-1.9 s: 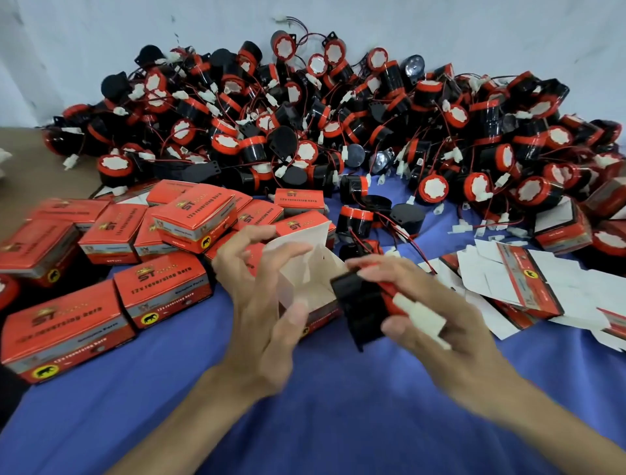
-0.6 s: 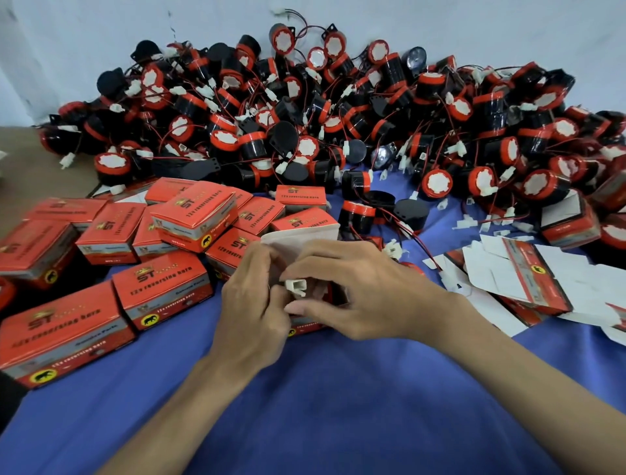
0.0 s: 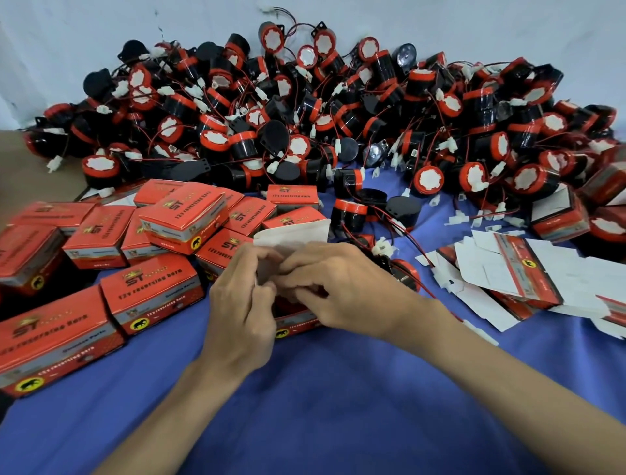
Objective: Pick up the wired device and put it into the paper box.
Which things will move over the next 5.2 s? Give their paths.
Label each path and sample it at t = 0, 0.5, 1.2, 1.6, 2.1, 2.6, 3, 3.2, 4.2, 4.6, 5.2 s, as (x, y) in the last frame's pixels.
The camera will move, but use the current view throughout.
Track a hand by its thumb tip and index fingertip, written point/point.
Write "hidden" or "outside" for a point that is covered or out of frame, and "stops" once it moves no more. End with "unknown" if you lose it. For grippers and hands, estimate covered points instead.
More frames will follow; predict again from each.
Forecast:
red paper box: (291, 299) (292, 292) (292, 290) (300, 294) (309, 293) (314, 328) (313, 329) (313, 332) (329, 338) (329, 339) (325, 330)
left hand: (269, 278)/(288, 258) (269, 271)/(283, 258) (267, 261)/(280, 262) (256, 251)/(293, 255) (294, 279)/(305, 261) (323, 313)/(320, 283) (311, 318)/(315, 293) (305, 330)/(315, 295) (322, 339)/(336, 297) (321, 341)/(331, 306) (312, 337)/(320, 296)
right hand: (293, 283)/(282, 289) (284, 304)/(286, 313) (290, 309)/(286, 307) (341, 281)/(334, 251) (328, 311)/(314, 289) (345, 291)/(325, 284) (325, 321)/(314, 290) (323, 326)/(312, 294) (334, 326)/(324, 279) (337, 322)/(325, 282) (336, 325)/(318, 292)

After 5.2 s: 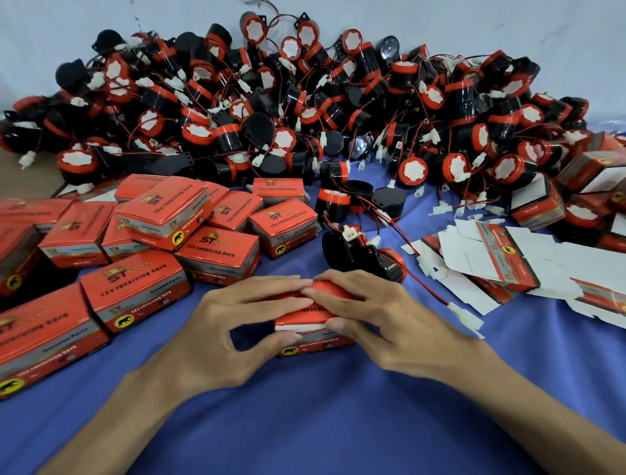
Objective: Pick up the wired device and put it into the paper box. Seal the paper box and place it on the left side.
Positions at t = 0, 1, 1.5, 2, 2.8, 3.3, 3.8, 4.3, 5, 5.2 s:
red paper box: (313, 319) (315, 320) (316, 323) (317, 320) (317, 322) (313, 311) (276, 281) (262, 246) (252, 252) (252, 252)
red and white folding paper box: (490, 255) (490, 255) (490, 255) (490, 255) (490, 255) (490, 255) (490, 255) (491, 254) (367, 187) (312, 222)
left hand: (300, 326)/(307, 286) (301, 334)/(308, 285) (302, 338)/(312, 283) (304, 337)/(313, 288) (305, 332)/(312, 294) (306, 323)/(319, 297) (279, 284)/(266, 272) (270, 261)/(262, 244) (326, 252)/(351, 253) (305, 274)/(333, 264)
right hand: (324, 314)/(306, 282) (334, 310)/(308, 284) (335, 313)/(302, 285) (337, 318)/(318, 288) (336, 327)/(311, 284) (339, 311)/(327, 293) (437, 251)/(446, 237) (420, 255)/(426, 242) (415, 247)/(396, 211) (336, 299)/(299, 278)

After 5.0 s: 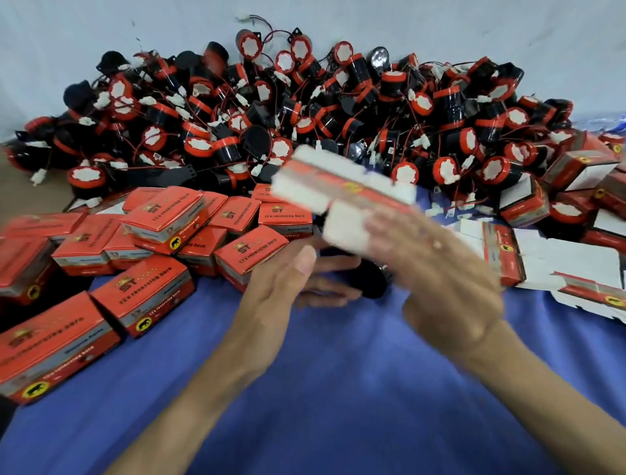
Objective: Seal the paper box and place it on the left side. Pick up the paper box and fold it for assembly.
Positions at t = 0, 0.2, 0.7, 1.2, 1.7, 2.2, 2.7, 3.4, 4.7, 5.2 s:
red and white folding paper box: (344, 198) (302, 228) (288, 230) (310, 253) (334, 272) (319, 269) (323, 285) (330, 293) (336, 303) (340, 304)
left hand: (318, 254)/(342, 254) (300, 275)/(326, 265) (296, 260)/(302, 239) (308, 282)/(319, 273) (319, 292)/(331, 251) (284, 286)/(293, 232) (321, 283)/(296, 207) (300, 270)/(288, 222) (319, 275)/(322, 251) (316, 283)/(285, 255)
right hand: (396, 247)/(377, 215) (329, 296)/(295, 278) (328, 283)/(326, 243) (314, 293)/(348, 216) (342, 281)/(365, 212) (338, 287)/(344, 225) (338, 308)/(329, 232) (342, 269)/(352, 230) (345, 270)/(352, 248) (348, 267)/(355, 244)

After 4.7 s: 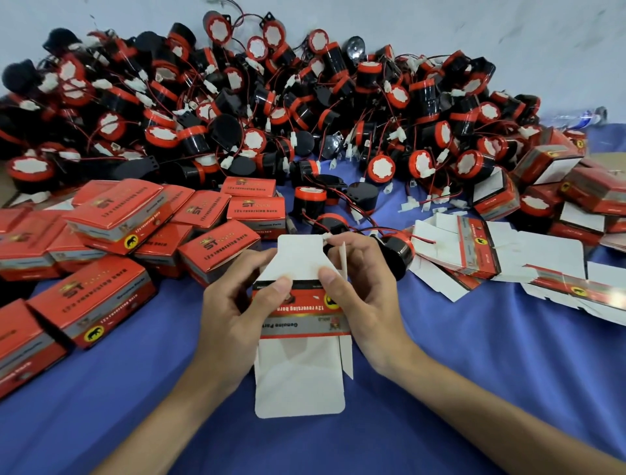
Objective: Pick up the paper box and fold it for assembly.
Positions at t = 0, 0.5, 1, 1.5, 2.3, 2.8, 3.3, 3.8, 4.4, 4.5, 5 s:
red and white folding paper box: (301, 309) (302, 312) (308, 312) (308, 318) (301, 321) (300, 308) (301, 312) (302, 309) (292, 313) (296, 310) (284, 278)
left hand: (289, 275)/(294, 248) (286, 284)/(252, 254) (300, 266)/(307, 270) (301, 269)/(304, 268) (280, 273)/(291, 278) (296, 282)/(299, 259) (290, 276)/(292, 285) (297, 276)/(298, 285) (279, 248)/(295, 266) (278, 223)/(295, 249) (339, 323)/(283, 211)
right hand: (318, 269)/(325, 245) (320, 265)/(328, 240) (331, 258)/(317, 254) (334, 263)/(330, 290) (299, 287)/(295, 271) (313, 270)/(297, 252) (309, 275)/(295, 282) (305, 277)/(299, 279) (290, 320)/(285, 267) (300, 284)/(297, 274) (312, 275)/(308, 318)

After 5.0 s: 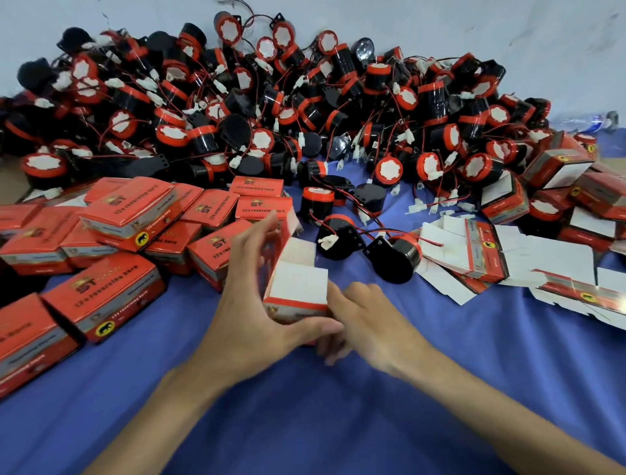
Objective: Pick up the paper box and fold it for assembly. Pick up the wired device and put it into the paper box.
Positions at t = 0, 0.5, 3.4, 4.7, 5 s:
red and white folding paper box: (293, 279) (272, 272) (190, 298) stops
black and red wired horn: (394, 257) (391, 251) (317, 362) (311, 294) (328, 291)
black and red wired horn: hidden hidden (313, 193) (389, 244) (402, 245)
left hand: (347, 325)/(292, 212) (257, 282)/(221, 198) (326, 346)/(337, 285) (324, 308)/(297, 240) (351, 309)/(320, 247)
right hand: (319, 276)/(314, 319) (380, 255)/(402, 233) (311, 203)/(320, 180) (397, 186)/(374, 225) (390, 207)/(378, 210)

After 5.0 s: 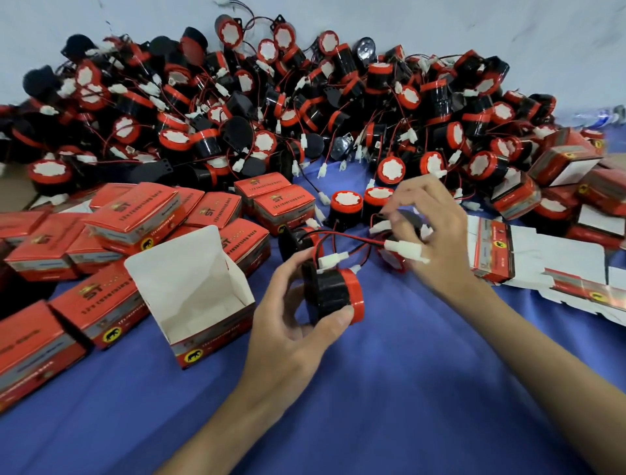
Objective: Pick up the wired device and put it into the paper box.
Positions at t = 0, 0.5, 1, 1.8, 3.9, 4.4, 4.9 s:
red and white folding paper box: (196, 304) (196, 304) (196, 304) (196, 304) (196, 304) (196, 304) (186, 323)
black and red wired horn: (333, 295) (326, 316) (323, 322) (325, 317) (285, 287) (310, 296) (155, 244)
left hand: (356, 312)/(323, 250) (333, 311)/(343, 263) (327, 301)/(348, 281) (333, 291)/(341, 265) (288, 290)/(272, 271) (340, 317)/(312, 283) (102, 230)/(91, 195)
right hand: (394, 209)/(382, 211) (363, 276)/(343, 257) (334, 274)/(326, 287) (352, 260)/(353, 275) (323, 287)/(316, 249) (295, 318)/(290, 254) (152, 239)/(161, 201)

